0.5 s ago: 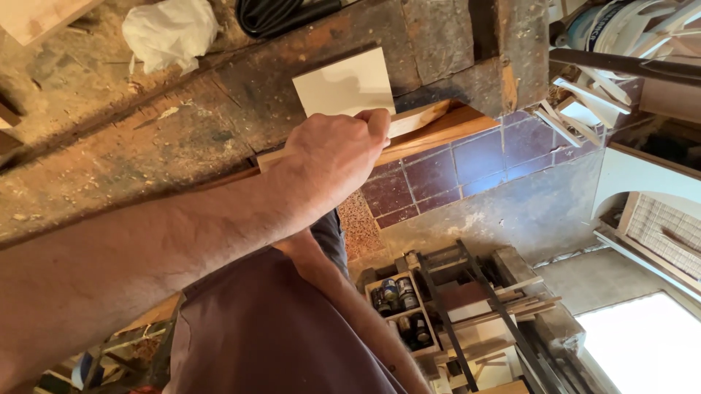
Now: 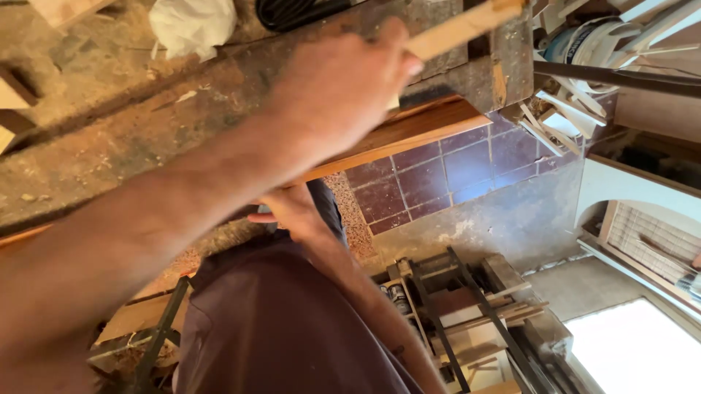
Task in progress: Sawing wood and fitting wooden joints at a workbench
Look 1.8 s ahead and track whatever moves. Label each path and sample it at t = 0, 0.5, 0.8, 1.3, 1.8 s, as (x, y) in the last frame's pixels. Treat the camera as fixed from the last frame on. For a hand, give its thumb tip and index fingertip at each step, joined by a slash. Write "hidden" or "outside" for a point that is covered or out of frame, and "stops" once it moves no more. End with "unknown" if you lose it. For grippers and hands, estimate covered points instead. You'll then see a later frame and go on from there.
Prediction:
thin pale wooden stick: (422, 46) (144, 227) outside outside outside
long orange-brown wooden plank: (305, 173) (218, 201) (191, 199) (173, 203) (131, 221)
left hand: (414, 64)/(396, 57) (125, 252)/(113, 249) outside outside outside
right hand: (264, 186)/(264, 180) (267, 201)/(267, 190) (258, 190)/(267, 188) (204, 216)/(220, 203) (132, 231)/(154, 229)

